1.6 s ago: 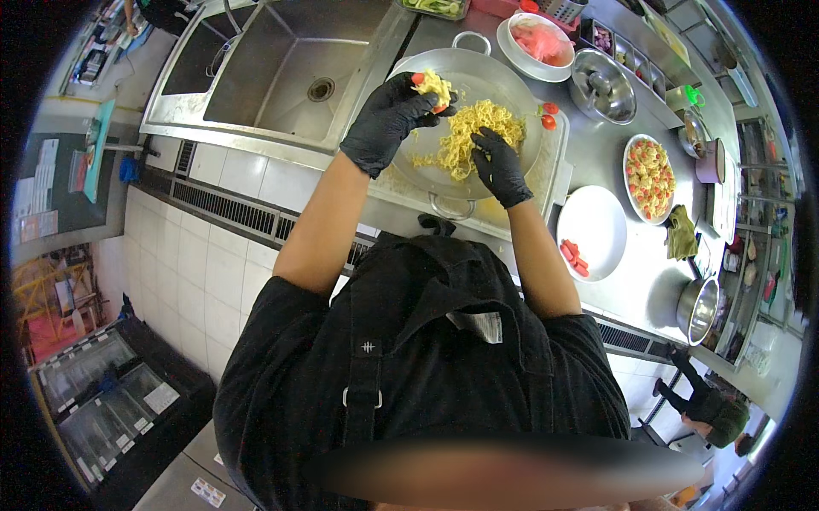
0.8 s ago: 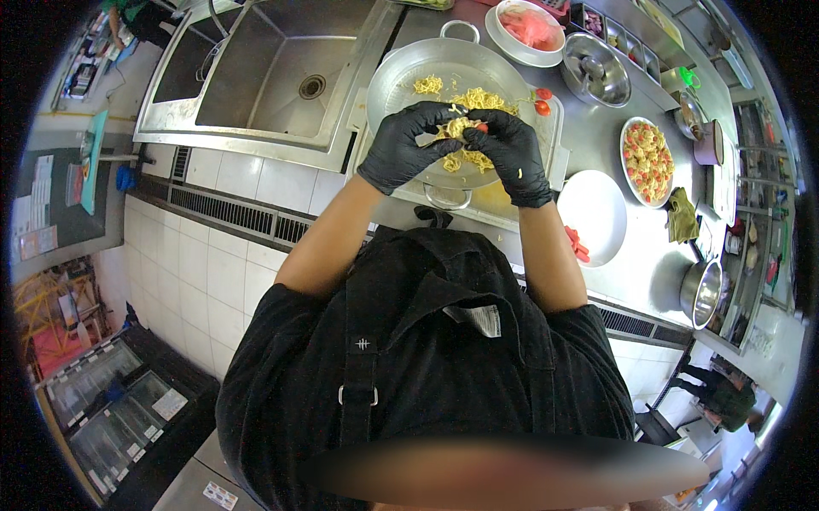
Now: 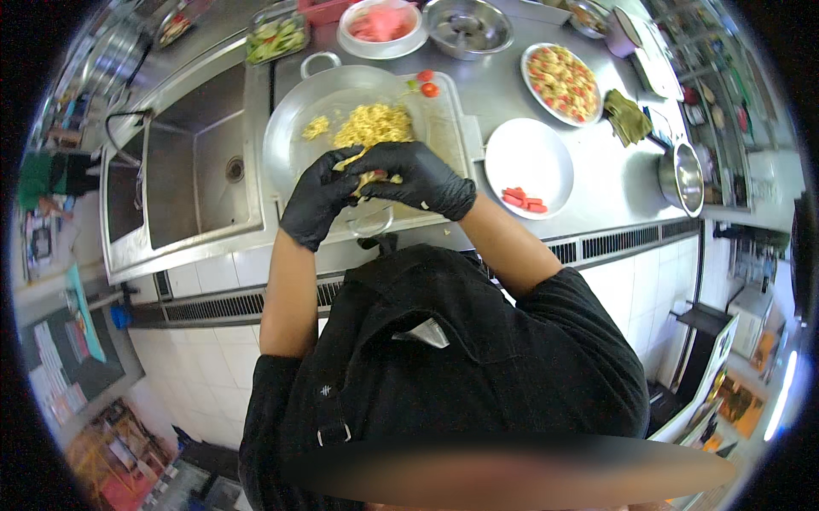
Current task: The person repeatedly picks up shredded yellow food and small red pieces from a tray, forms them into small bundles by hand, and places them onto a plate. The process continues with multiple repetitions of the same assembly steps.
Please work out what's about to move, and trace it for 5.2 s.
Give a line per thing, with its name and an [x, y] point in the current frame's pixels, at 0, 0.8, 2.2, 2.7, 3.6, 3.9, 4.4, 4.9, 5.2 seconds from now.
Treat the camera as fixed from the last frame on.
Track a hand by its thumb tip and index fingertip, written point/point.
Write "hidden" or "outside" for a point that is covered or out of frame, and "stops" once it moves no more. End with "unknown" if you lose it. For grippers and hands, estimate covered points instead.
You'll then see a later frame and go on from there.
noodle-wrapped sausage piece: [367, 176] [581, 91] hidden hidden hidden hidden hidden hidden hidden
red sausage piece: [537, 208] [537, 208] hidden hidden [545, 205] [453, 172] [340, 200] [309, 186] [318, 189]
heap of yellow noodles: [374, 130] [374, 130] [374, 130] [374, 130] [374, 130] [374, 130] [372, 144] [358, 136] [360, 148]
left hand: [362, 176]/[361, 152] [429, 171]/[430, 167] [317, 183]/[321, 172] [302, 198]/[311, 185] [367, 198]/[372, 185] [390, 200]/[393, 184] [339, 203]/[343, 191] [311, 185]/[314, 174] [317, 168]/[328, 170]
right hand: [370, 194]/[354, 167] [570, 94]/[577, 85] [384, 99]/[365, 94] [464, 121]/[451, 106] [553, 202]/[565, 181] [472, 174]/[462, 156] [404, 147]/[388, 141] [361, 101]/[368, 86] [363, 139]/[368, 130]

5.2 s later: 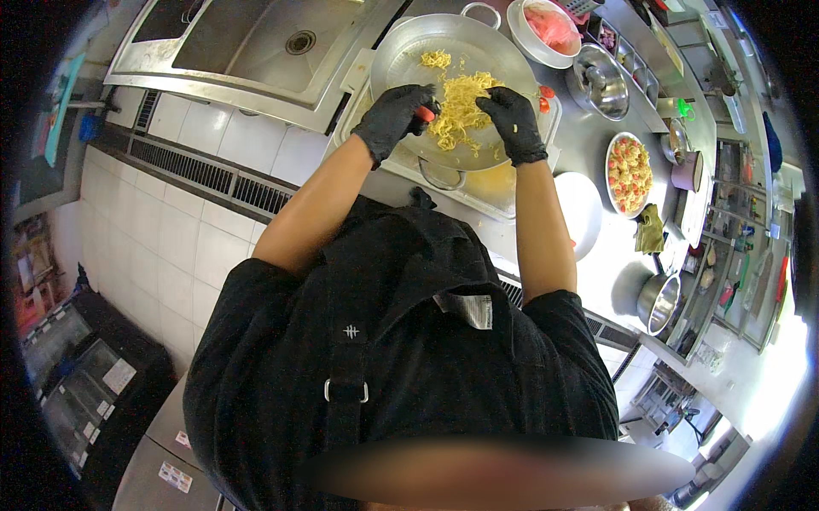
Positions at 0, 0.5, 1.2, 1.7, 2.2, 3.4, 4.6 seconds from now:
red sausage piece: [425, 114] [424, 106] [422, 96] [450, 101] [437, 96] [420, 81] [401, 65]
heap of yellow noodles: [463, 106] [465, 106] [485, 100] [456, 113] [465, 110] [474, 97] [481, 100]
small bunch of yellow noodle strands: hidden hidden hidden hidden hidden [502, 61] [520, 66]
left hand: [429, 95]/[436, 104] [447, 98]/[438, 101] [431, 93]/[417, 96] [471, 90]/[466, 102] [452, 80]/[449, 87] [426, 61]/[428, 51] [421, 69]/[424, 60]
right hand: [477, 102]/[481, 98] [507, 103]/[502, 99] [530, 80]/[531, 66] [472, 98]/[473, 76] [492, 100]/[499, 75] [525, 65]/[521, 46] [552, 74]/[562, 59]

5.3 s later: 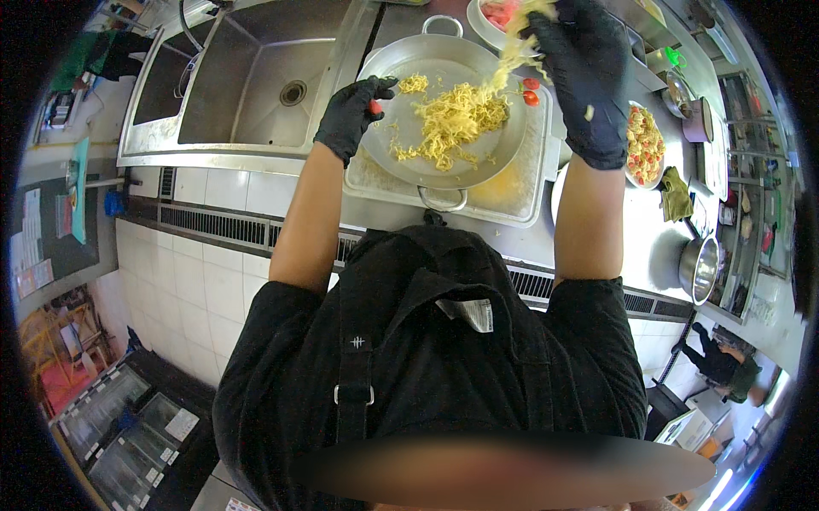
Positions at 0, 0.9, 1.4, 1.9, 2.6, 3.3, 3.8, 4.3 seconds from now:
red sausage piece: [375, 106] [412, 64] [446, 85] [442, 83] [437, 74] [436, 106] [440, 90] [444, 98]
small bunch of yellow noodle strands: [521, 38] [473, 50] [456, 60] [453, 67] [437, 69] [442, 100] [443, 88] [444, 103]
left hand: [380, 87]/[392, 85] [407, 73]/[409, 52] [443, 91]/[439, 44] [451, 97]/[452, 67] [426, 72]/[432, 66] [435, 114]/[441, 91] [419, 96]/[436, 74] [441, 113]/[440, 89]
right hand: [537, 19]/outside [485, 39]/[471, 20] [469, 46]/[449, 26] [457, 82]/[441, 52] [450, 92]/[451, 94] [458, 113]/[463, 96] [456, 105]/[456, 89] [457, 111]/[457, 100]

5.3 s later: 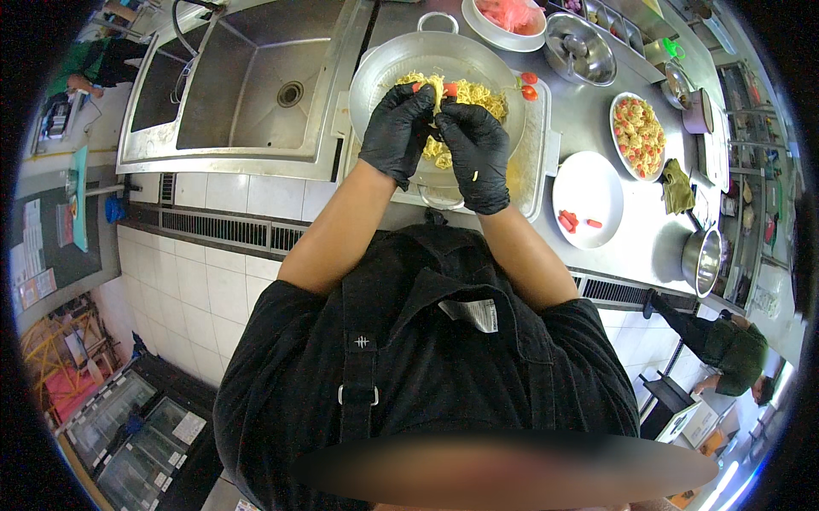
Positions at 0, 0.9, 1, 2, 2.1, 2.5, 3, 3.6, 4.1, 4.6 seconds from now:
red sausage piece: [435, 89] [436, 121] [431, 112] [448, 105] [447, 106] [453, 105] [441, 105] [438, 144] [439, 110] [444, 107]
small bunch of yellow noodle strands: [435, 91] [443, 124] [439, 111] [444, 109] [441, 109] [445, 105] [438, 113] [439, 148] [439, 110] [441, 108]
left hand: [425, 91]/[437, 85] [438, 131]/[428, 122] [434, 122]/[425, 115] [426, 106]/[435, 98] [425, 106]/[437, 99] [436, 115]/[443, 112] [418, 106]/[436, 104] [434, 146]/[432, 139] [433, 116]/[433, 106] [429, 110]/[439, 105]
right hand: [436, 123]/[439, 113] [452, 126]/[448, 112] [449, 119]/[450, 105] [453, 123]/[458, 110] [453, 127]/[456, 113] [454, 131]/[455, 114] [447, 140]/[452, 119] [452, 136]/[448, 132] [448, 123]/[454, 103] [447, 132]/[453, 124]

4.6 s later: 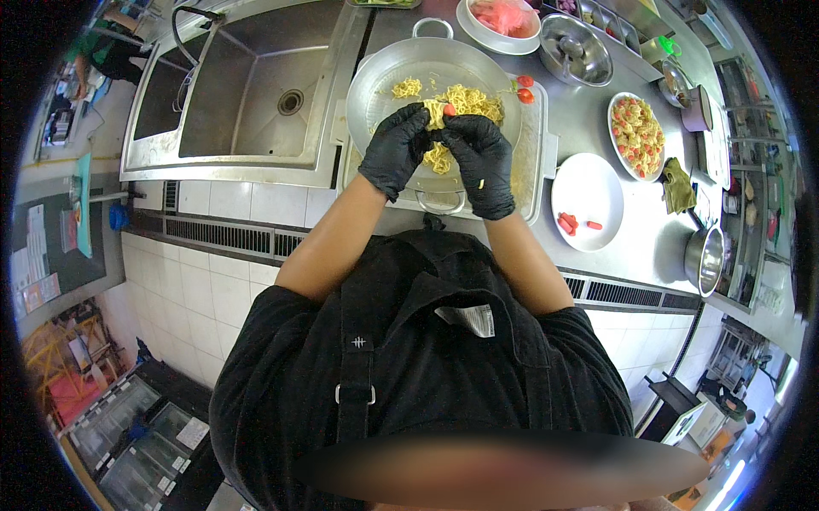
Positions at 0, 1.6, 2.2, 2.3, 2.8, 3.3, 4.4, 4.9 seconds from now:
red sausage piece: [438, 112] [442, 120] [458, 145] [467, 142] [494, 168] [558, 157] hidden hidden
red sausage piece: [594, 225] [594, 225] [594, 225] [594, 225] [594, 225] [594, 225] [594, 225] [555, 194]
small bunch of yellow noodle strands: [435, 114] [440, 123] [455, 145] [464, 142] [492, 170] [558, 159] hidden hidden
left hand: [423, 116]/[433, 111] [426, 125]/[435, 123] [439, 129]/[449, 146] [428, 121]/[449, 146] [481, 160]/[483, 158] [540, 150]/[550, 153] [547, 182]/[547, 181] [557, 190]/[558, 193]
right hand: [441, 138]/[447, 129] [450, 141]/[455, 129] [447, 161]/[446, 127] [450, 154]/[457, 129] [486, 188]/[495, 153] [572, 170]/[574, 150] [598, 211]/[598, 199] [568, 199]/[567, 180]

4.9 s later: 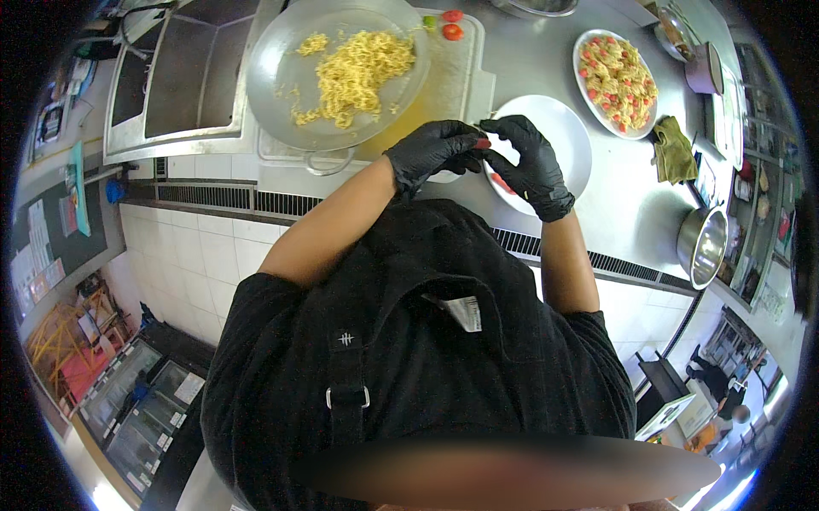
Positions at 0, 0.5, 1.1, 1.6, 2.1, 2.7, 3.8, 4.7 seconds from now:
red sausage piece: [481, 144] [325, 157] [280, 149] [276, 137] [273, 133] [273, 135] [244, 59] hidden
heap of yellow noodles: [360, 74] [354, 78] [328, 79] [251, 100] [357, 84] stops
long bunch of yellow noodle strands: hidden hidden hidden hidden hidden [339, 74] [204, 20] [243, 26]
left hand: [477, 140]/[486, 143] [310, 162]/[325, 157] [260, 152]/[277, 150] [254, 142]/[272, 137] [252, 141]/[268, 133] [251, 144]/[268, 133] [255, 72]/[250, 53] [204, 8]/[206, 4]
right hand: [493, 151]/[488, 127] [392, 82]/[383, 68] [363, 28]/[371, 18] unknown

